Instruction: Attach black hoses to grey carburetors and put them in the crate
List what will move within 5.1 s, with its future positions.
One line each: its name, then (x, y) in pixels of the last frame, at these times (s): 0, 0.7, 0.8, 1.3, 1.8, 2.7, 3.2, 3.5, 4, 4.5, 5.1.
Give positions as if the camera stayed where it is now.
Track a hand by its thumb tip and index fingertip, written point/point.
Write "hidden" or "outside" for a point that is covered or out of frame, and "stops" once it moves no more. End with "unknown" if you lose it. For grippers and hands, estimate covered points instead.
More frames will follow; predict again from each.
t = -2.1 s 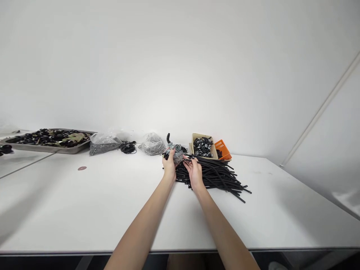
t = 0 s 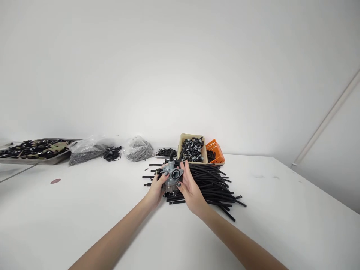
grey carburetor: (172, 177) (178, 191) (178, 192) (178, 197) (181, 188) (173, 178) (177, 182) (179, 186) (186, 205) (186, 208) (187, 212)
black hose: (170, 159) (176, 158) (166, 162) (164, 166) (176, 199) (180, 184) (181, 184) (179, 188) (182, 212) (181, 216) (180, 220)
left hand: (168, 172)/(170, 168) (168, 170)/(178, 173) (168, 172)/(180, 175) (167, 170)/(186, 187) (178, 179)/(182, 176) (176, 174)/(169, 165) (178, 175)/(172, 165) (174, 174)/(176, 168) (175, 178)/(195, 194) (179, 181)/(198, 202) (180, 183)/(200, 204)
right hand: (178, 183)/(185, 160) (189, 192)/(204, 164) (187, 195)/(202, 163) (187, 200)/(200, 161) (191, 185)/(195, 161) (189, 188)/(186, 189) (186, 186)/(192, 184) (193, 184)/(191, 169) (195, 181)/(190, 179) (197, 182)/(189, 177) (196, 187)/(195, 188)

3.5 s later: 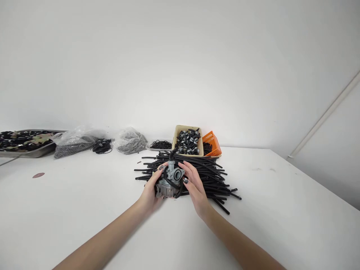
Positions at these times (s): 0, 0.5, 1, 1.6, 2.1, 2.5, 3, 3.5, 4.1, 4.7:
grey carburetor: (171, 180) (178, 200) (177, 203) (178, 208) (179, 199) (179, 201) (186, 211) (184, 213) (178, 211) (179, 211)
black hose: (170, 182) (172, 207) (170, 212) (170, 216) (175, 206) (178, 206) (186, 214) (180, 217) (175, 211) (178, 206)
left hand: (165, 168)/(169, 161) (167, 172)/(188, 188) (171, 175)/(191, 196) (172, 177)/(193, 198) (171, 174)/(188, 183) (179, 186)/(186, 181) (189, 207)/(194, 191) (183, 202)/(190, 194) (175, 190)/(182, 186) (176, 192)/(183, 186)
right hand: (185, 178)/(184, 162) (187, 175)/(182, 173) (189, 176)/(181, 170) (187, 182)/(188, 182) (190, 175)/(184, 169) (204, 159)/(201, 158) (201, 161)/(198, 160) (197, 167)/(192, 164) (205, 234)/(198, 208) (175, 217)/(193, 194)

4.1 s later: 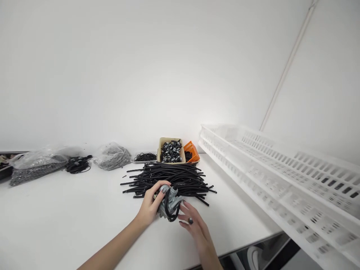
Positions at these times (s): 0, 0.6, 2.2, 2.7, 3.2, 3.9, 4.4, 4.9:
grey carburetor: (170, 202) (171, 202) hidden (213, 154) stops
small black and white fuel filter: hidden hidden hidden hidden hidden (175, 150) (169, 180) (174, 177)
left hand: (166, 189)/(171, 187) (167, 191)/(171, 187) (172, 202)/(179, 199) (172, 199)/(179, 199) (171, 197)/(177, 200) (171, 197)/(177, 201) (167, 193)/(166, 199) (177, 182)/(174, 183)
right hand: (191, 218)/(185, 203) (167, 212)/(180, 192) unknown

